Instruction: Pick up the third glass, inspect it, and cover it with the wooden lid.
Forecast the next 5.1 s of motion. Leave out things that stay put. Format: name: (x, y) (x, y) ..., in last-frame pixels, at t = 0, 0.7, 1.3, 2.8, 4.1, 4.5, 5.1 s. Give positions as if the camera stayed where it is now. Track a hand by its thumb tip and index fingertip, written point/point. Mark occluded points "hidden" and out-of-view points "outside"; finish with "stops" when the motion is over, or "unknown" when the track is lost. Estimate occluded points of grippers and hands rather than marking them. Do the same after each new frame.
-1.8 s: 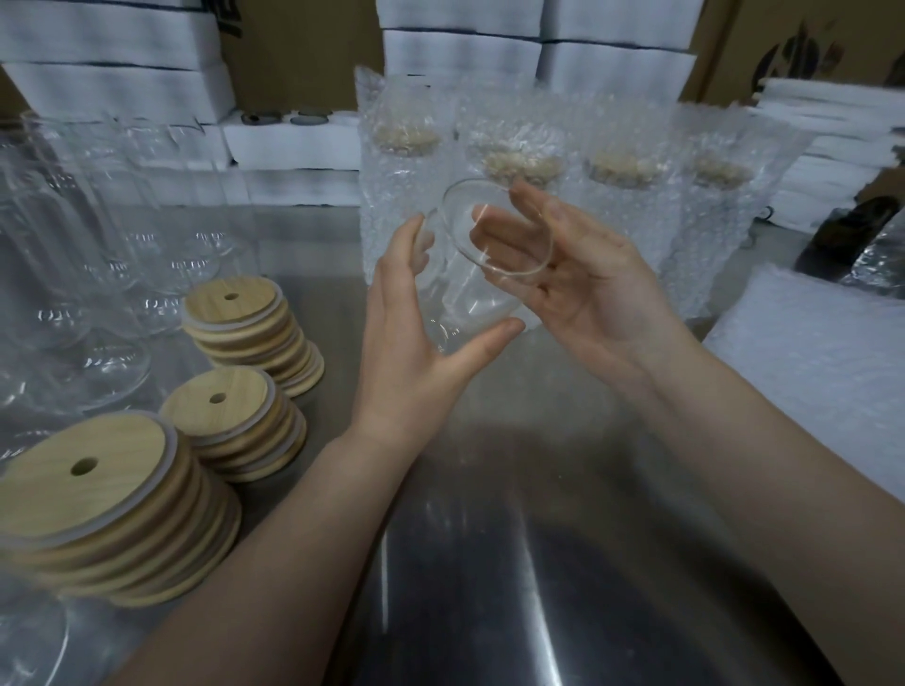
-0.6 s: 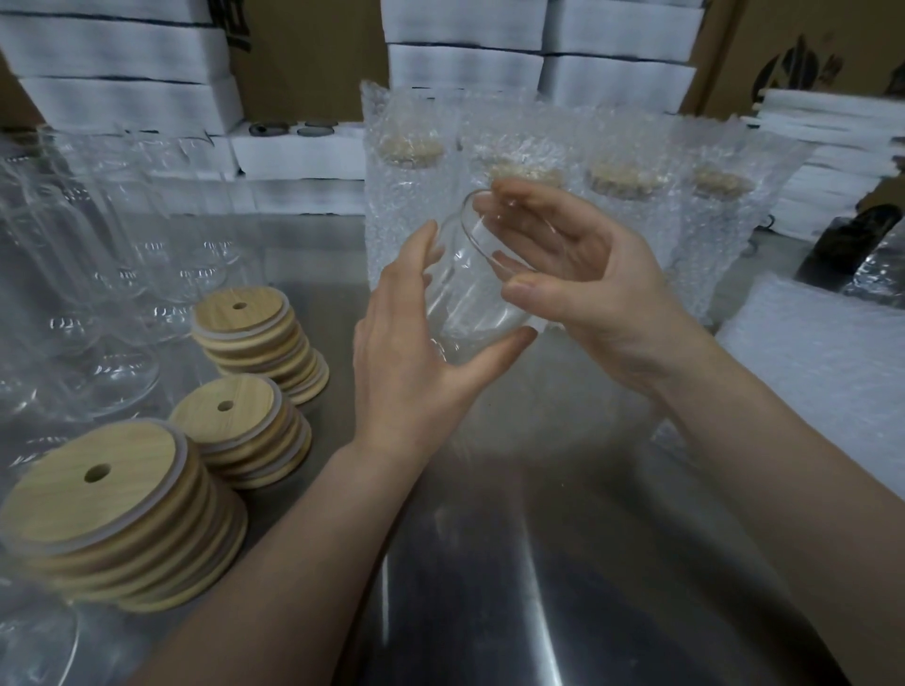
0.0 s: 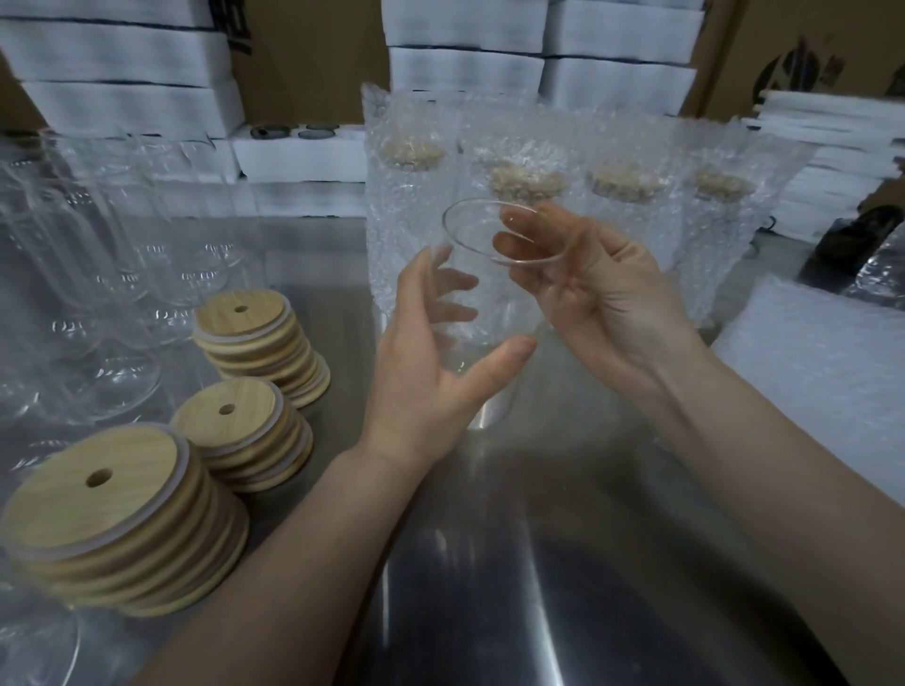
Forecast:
clear drinking glass: (492, 304) (416, 305) (435, 289) (442, 297) (451, 301) (437, 294) (421, 279)
left hand: (523, 328)/(449, 242) (340, 246)/(441, 274) (407, 242)/(458, 267) (379, 242)/(477, 265) (391, 265)/(490, 294) (382, 255)/(463, 271) (483, 295)/(388, 238)
right hand: (572, 228)/(525, 221) (431, 366)/(432, 282) (407, 361)/(462, 242) (412, 396)/(473, 243) unknown

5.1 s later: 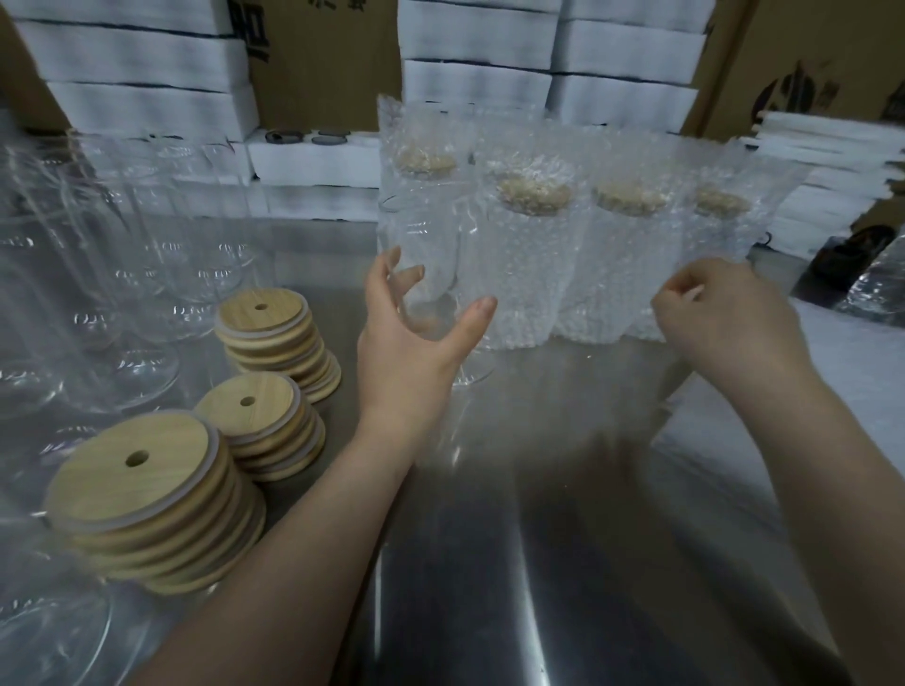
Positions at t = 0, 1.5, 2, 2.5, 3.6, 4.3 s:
clear drinking glass: (434, 283) hidden hidden (392, 274) (388, 283) (388, 283)
round wooden lid: (260, 310) (247, 314) (378, 315) (489, 317) (501, 319) (475, 315)
right hand: (670, 292)/(664, 304) (236, 329)/(248, 308) unknown

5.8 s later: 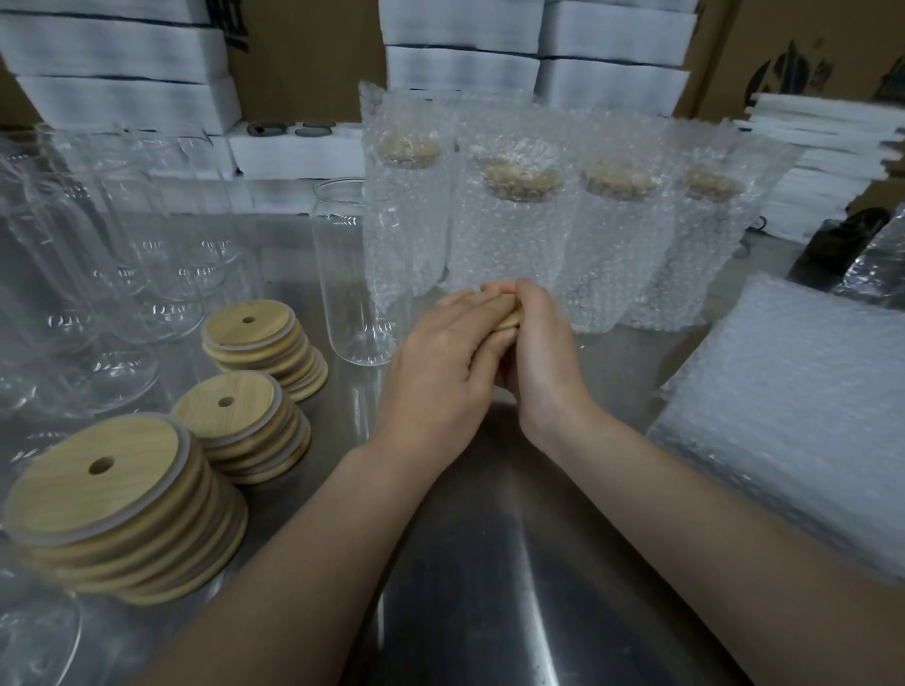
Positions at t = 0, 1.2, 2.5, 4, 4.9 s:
round wooden lid: (505, 315) (491, 301) (476, 302) (454, 308) (485, 312)
left hand: (502, 330)/(513, 292) (488, 304)/(504, 279) (451, 292)/(450, 250) (421, 278)/(436, 260) (402, 291)/(289, 238)
right hand: (509, 288)/(473, 291) (508, 262)/(451, 304) (498, 267)/(474, 302) (482, 284)/(451, 289) (509, 280)/(478, 288)

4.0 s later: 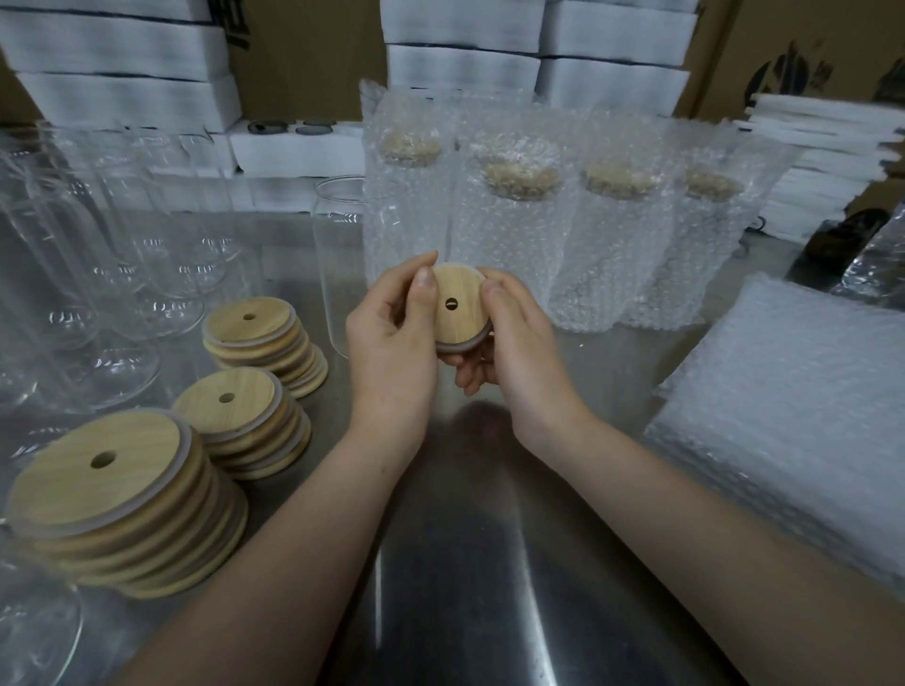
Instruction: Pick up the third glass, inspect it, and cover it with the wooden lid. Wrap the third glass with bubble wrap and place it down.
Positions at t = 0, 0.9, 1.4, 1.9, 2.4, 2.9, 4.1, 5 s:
clear drinking glass: (362, 266) (351, 264) (361, 266) (404, 265) (460, 289) (456, 289) (391, 266) (368, 270)
round wooden lid: (454, 306) (485, 310) (484, 309) (527, 248) (529, 253) (518, 256) (393, 185) (362, 188)
bubble wrap bag: (803, 382) (803, 382) (803, 382) (803, 382) (803, 382) (803, 382) (848, 377) (754, 375)
left hand: (421, 275)/(436, 258) (402, 288)/(290, 235) (403, 308)/(310, 244) (439, 319)/(358, 249) (443, 335)/(412, 247) (439, 344)/(418, 248) (435, 306)/(337, 247) (418, 304)/(285, 244)
right hand: (482, 282)/(451, 286) (509, 278)/(478, 286) (497, 284)/(472, 290) (521, 251)/(525, 205) (512, 258)/(532, 185) (505, 264)/(513, 199) (709, 294)/(719, 272) (759, 279)/(747, 238)

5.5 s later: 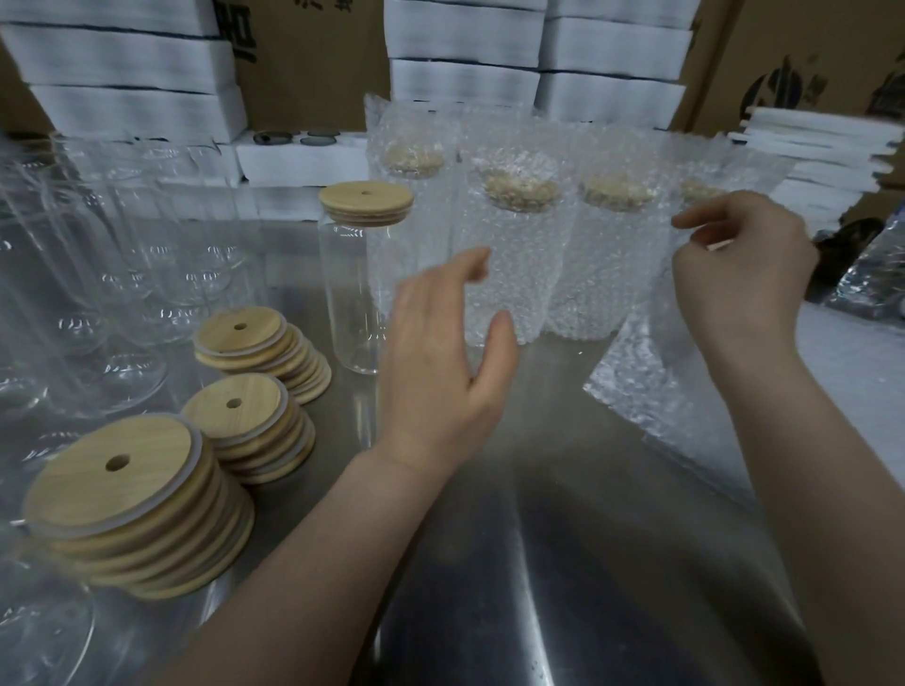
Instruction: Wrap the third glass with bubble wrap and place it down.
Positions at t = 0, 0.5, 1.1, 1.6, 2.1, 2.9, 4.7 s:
clear drinking glass: (368, 286) (368, 286) (368, 286) (368, 286) (368, 286) (368, 286) (372, 229)
round wooden lid: (366, 199) (366, 199) (366, 199) (366, 199) (366, 199) (366, 199) (451, 144)
bubble wrap bag: (672, 361) (595, 366) (544, 354) (535, 346) (534, 338) (531, 331) (577, 344)
left hand: (503, 308)/(481, 255) (533, 382)/(530, 337) (471, 310)/(454, 333) (475, 320)/(452, 327) (494, 335)/(452, 327) (471, 336)/(464, 320) (503, 348)/(498, 348)
right hand: (710, 259)/(673, 219) (632, 246)/(616, 223) (455, 327)/(462, 300) (472, 350)/(450, 306) (501, 319)/(472, 300) (565, 283)/(525, 257) (373, 198)/(459, 137)

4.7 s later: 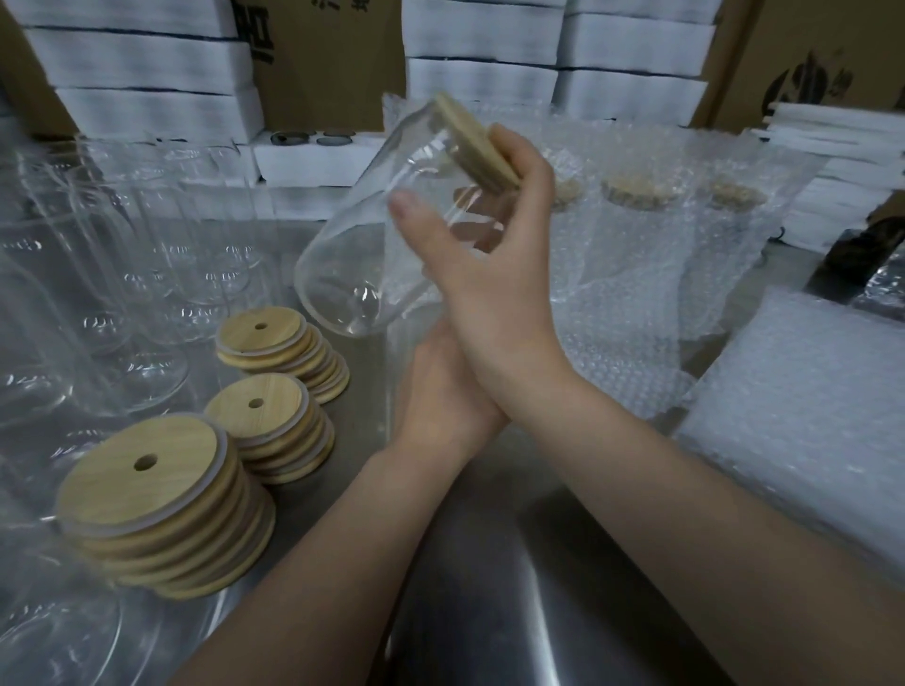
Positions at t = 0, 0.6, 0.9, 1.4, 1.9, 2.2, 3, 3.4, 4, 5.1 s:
clear drinking glass: (396, 229) (500, 245) (533, 247) (553, 253) (555, 263) (559, 262) (533, 252) (542, 254) (552, 249) (568, 234)
round wooden lid: (477, 143) (600, 156) (621, 159) (604, 150) (587, 162) (594, 162) (581, 152) (589, 154) (625, 150) (623, 137)
bubble wrap bag: (601, 347) (530, 358) (537, 360) (549, 362) (549, 362) (554, 359) (541, 369) (532, 411) (531, 399) (510, 342)
left hand: (524, 350)/(519, 350) (500, 348)/(478, 325) (474, 351)/(468, 300) (455, 318)/(447, 285) (439, 339)/(437, 326) (582, 374)/(505, 317) (541, 334)/(439, 239) (575, 347)/(447, 220) (552, 348)/(457, 254) (568, 377)/(432, 233)
right hand: (398, 198)/(484, 135) (556, 185)/(577, 165) (566, 192)/(621, 152) (546, 214)/(639, 135) (531, 230)/(621, 146) (535, 226)/(627, 147) (520, 215)/(604, 140) (531, 205)/(606, 151) (548, 190)/(634, 167) (549, 194)/(640, 144)

